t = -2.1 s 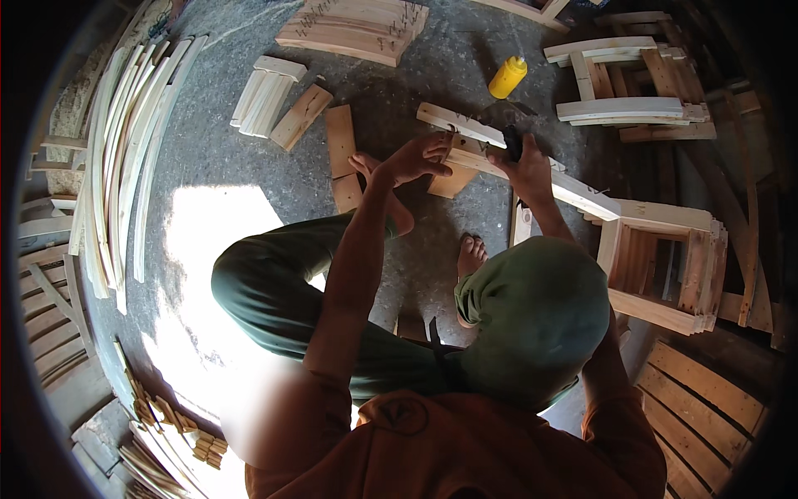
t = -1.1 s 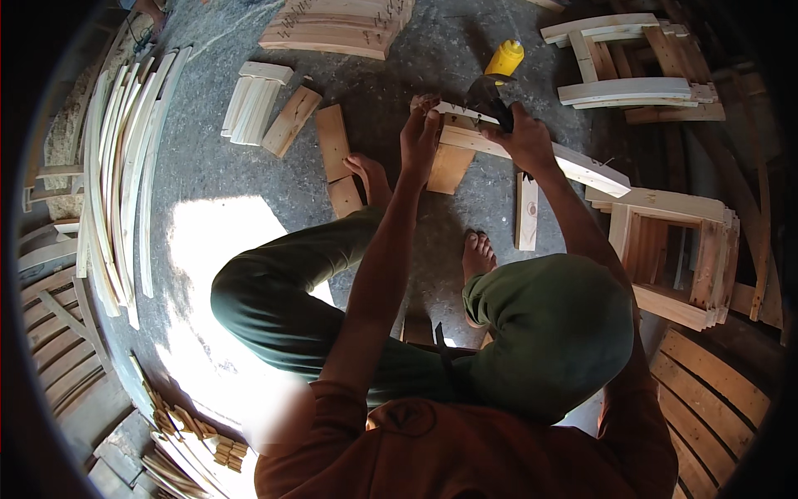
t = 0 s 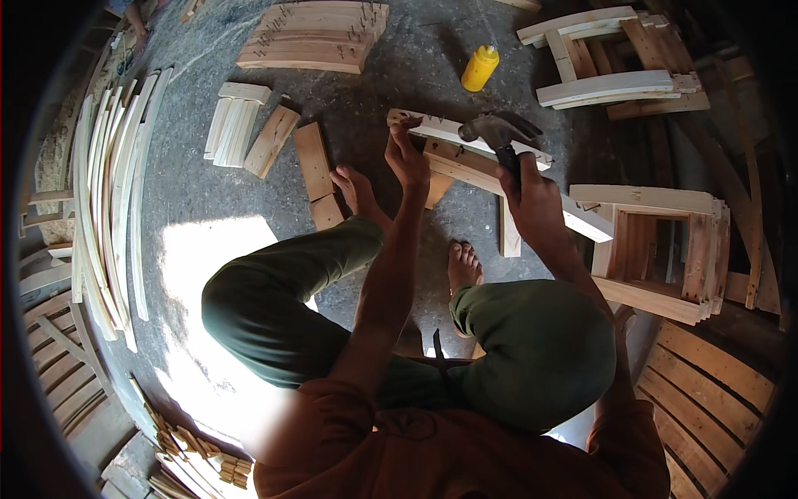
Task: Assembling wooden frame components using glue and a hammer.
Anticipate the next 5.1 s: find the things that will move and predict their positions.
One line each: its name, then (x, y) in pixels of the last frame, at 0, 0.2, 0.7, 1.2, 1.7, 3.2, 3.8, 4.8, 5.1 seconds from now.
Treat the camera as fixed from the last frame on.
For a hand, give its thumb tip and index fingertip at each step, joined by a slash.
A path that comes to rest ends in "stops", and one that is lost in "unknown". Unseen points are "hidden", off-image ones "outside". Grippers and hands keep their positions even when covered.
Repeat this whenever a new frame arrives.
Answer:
claw hammer with black handle: (504, 147) (522, 145) (554, 143) (495, 160) (563, 159) (459, 167) (556, 143) (473, 174) (467, 166)
L-shaped wooden frame piece: (501, 182) (499, 181) (501, 186) (493, 189) (503, 185) (493, 197) (504, 186) (496, 186) (497, 184)
left hand: (393, 127)/(417, 121) (391, 128)/(415, 123) (395, 131)/(417, 123) (388, 139)/(409, 129) (393, 136)/(414, 130) (392, 146)/(412, 140) (386, 145)/(410, 137) (388, 145)/(411, 138) (383, 141)/(404, 134)
right hand: (498, 170)/(516, 165) (512, 167)/(530, 165) (523, 171)/(537, 167) (503, 176)/(519, 153) (514, 182)/(530, 173) (469, 178)/(487, 170) (501, 175)/(516, 172) (483, 191)/(499, 184) (471, 186)/(489, 173)

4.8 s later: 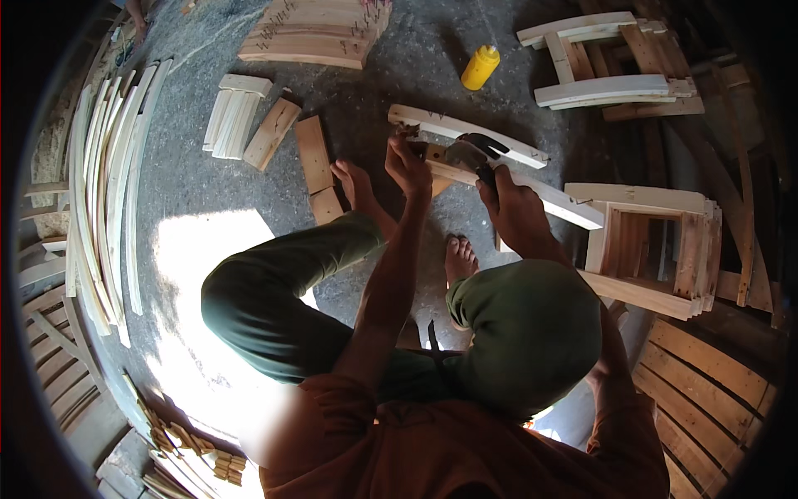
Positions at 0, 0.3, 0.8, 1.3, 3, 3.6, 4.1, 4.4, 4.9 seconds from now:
claw hammer with black handle: (481, 168) (476, 161) (514, 131) (507, 130) (475, 140) (569, 255) (548, 253) stops
L-shaped wooden frame piece: (501, 182) (503, 180) (504, 161) (501, 162) (515, 186) (502, 173) (510, 157) (498, 121) (497, 143)
short wooden block: (503, 241) (503, 241) (503, 241) (503, 241) (503, 241) (503, 241) (568, 228) (587, 224) (583, 215)
left hand: (398, 136)/(419, 131) (394, 133)/(413, 127) (378, 106)/(400, 103) (449, 157)/(412, 118) (467, 179)/(453, 101) (463, 155)/(461, 113) (450, 168)/(451, 127) (439, 152)/(438, 110) (448, 157)/(449, 113)
right hand: (492, 185)/(507, 180) (479, 180)/(497, 168) (489, 152)/(513, 140) (485, 146)/(507, 135) (451, 158)/(475, 146) (558, 250)/(565, 257) (493, 205)/(514, 196) (505, 208)/(521, 195) (502, 191)/(522, 177)

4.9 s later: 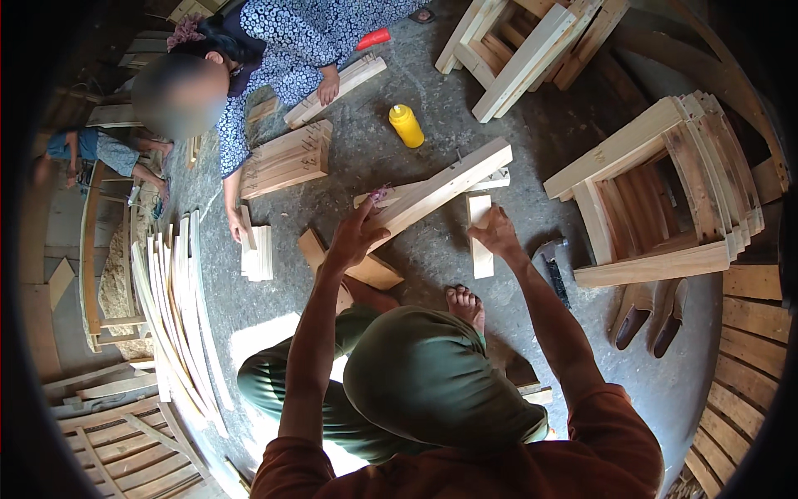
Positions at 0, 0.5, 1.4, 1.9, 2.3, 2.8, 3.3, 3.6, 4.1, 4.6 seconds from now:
L-shaped wooden frame piece: (424, 198) (407, 201) stops
short wooden block: (480, 236) (472, 244) (453, 225) (426, 229) (446, 226) (454, 244) (455, 243) (455, 245) stops
yellow glue bottle: (407, 126) (407, 126) (407, 126) (418, 107) (435, 155) (450, 179) (450, 180) (452, 180) (479, 182) (490, 207)
left hand: (388, 233)/(373, 197) (387, 226)/(378, 197) (479, 243)/(480, 200) (452, 235)/(420, 214) (472, 237)/(432, 209) (482, 258)/(445, 220) (482, 261)/(444, 221) (482, 261)/(444, 222) (480, 259)/(442, 218) (479, 254)/(441, 217)
right hand: (472, 229)/(489, 206) (464, 241)/(480, 213) (424, 105)/(439, 123) (437, 90)/(425, 95) (466, 125)/(462, 113) (471, 153)/(482, 123) (460, 161)/(475, 127) (466, 158)/(478, 126) (494, 159)/(503, 135) (514, 174)/(493, 174)

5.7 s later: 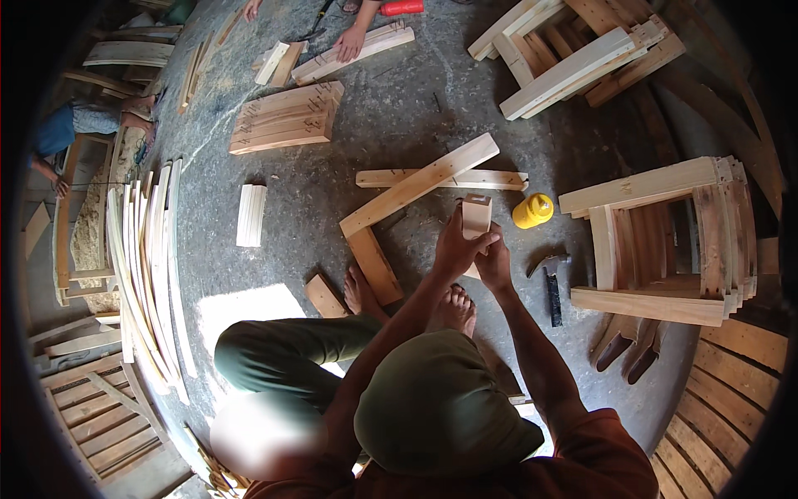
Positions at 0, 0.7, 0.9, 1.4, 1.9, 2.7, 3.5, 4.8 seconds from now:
L-shaped wooden frame piece: (418, 185) (419, 186) (425, 188) (423, 187) (418, 168) (428, 182) (431, 193) (437, 217)
short wooden block: (475, 227) (489, 233) (492, 234) (486, 235) (480, 226) (485, 221) (490, 224) (483, 237)
left hand: (491, 234)/(461, 204) (456, 190)/(426, 149) (460, 197)/(436, 154) (456, 187)/(438, 148) (442, 173)/(421, 128) (465, 186)/(457, 141) (465, 206)/(456, 179) (485, 229)/(481, 180)
right hand: (470, 248)/(484, 221) (475, 238)/(498, 224) (476, 239)/(499, 225) (470, 241)/(493, 226) (464, 233)/(489, 216) (467, 224)/(493, 211) (473, 235)/(498, 222) (465, 232)/(483, 214)

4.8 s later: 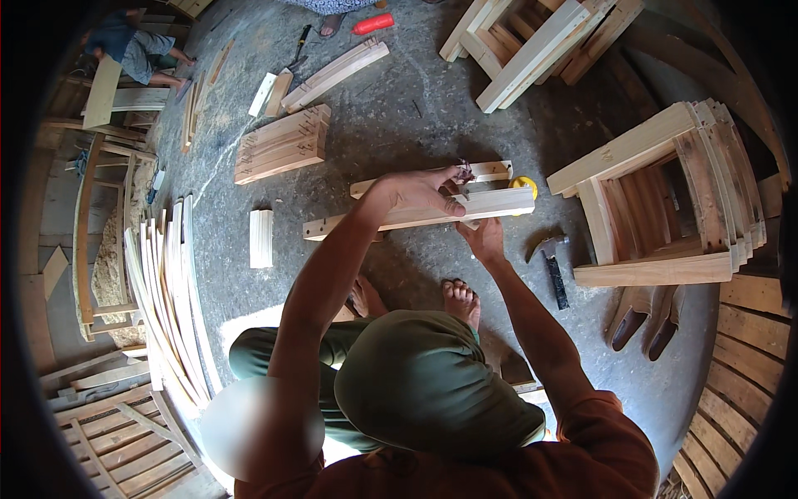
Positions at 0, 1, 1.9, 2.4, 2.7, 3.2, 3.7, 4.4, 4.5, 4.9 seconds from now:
L-shaped wooden frame piece: (418, 213) (408, 210) (417, 213) (419, 156) (414, 155) (414, 157) (411, 154) (402, 164) (399, 167) (392, 191)
short wooden block: (474, 228) (470, 222) (451, 244) (453, 219) (450, 217) (449, 217) (446, 213) (447, 221) (446, 220) (452, 227)
left hand: (463, 217)/(457, 173) (473, 214)/(470, 174) (478, 232)/(460, 211) (468, 189)/(467, 175) (460, 183)/(463, 171) (454, 181)/(460, 172) (451, 178)/(457, 168) (456, 198)/(458, 182) (456, 200)/(458, 183) (461, 224)/(461, 201)
right hand: (455, 226)/(470, 206) (474, 235)/(496, 216) (492, 218)/(488, 194) (464, 158)/(475, 148) (452, 150)/(469, 145) (444, 151)/(462, 148) (443, 150)/(461, 145) (443, 170)/(458, 159) (444, 174)/(458, 158) (458, 204)/(459, 178)

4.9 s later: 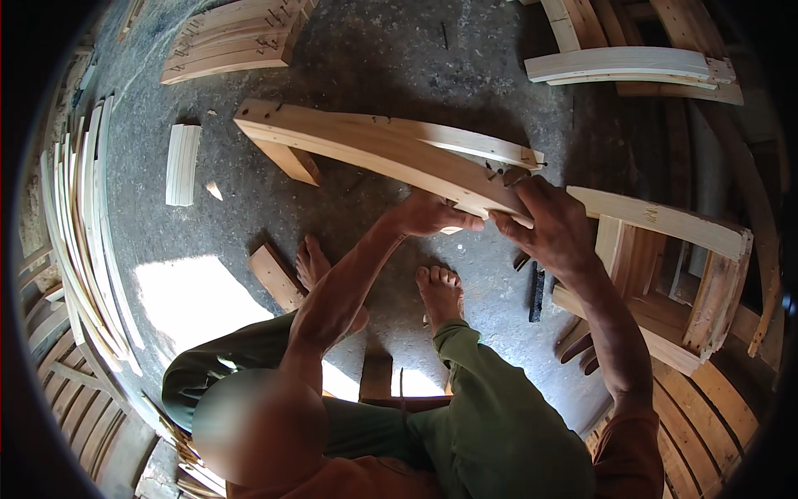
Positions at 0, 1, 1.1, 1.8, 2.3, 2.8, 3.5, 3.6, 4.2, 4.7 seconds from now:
L-shaped wooden frame piece: (399, 157) (386, 256) (387, 256) (390, 253) (390, 249) (386, 237) (391, 231) (393, 232) (398, 227) (396, 196)
short wooden block: (459, 222) (443, 229) (448, 226) (450, 222) (449, 221) (452, 229) stops
left hand: (479, 230)/(483, 194) (426, 209)/(457, 237) (422, 206)/(457, 252) (419, 208)/(455, 235) (419, 201)/(454, 233) (387, 330)/(395, 290) (416, 270)/(469, 206) (418, 270)/(471, 205) (416, 258)/(465, 200) (420, 229)/(462, 168)
right hand: (496, 215)/(510, 180) (479, 287)/(477, 263) unknown

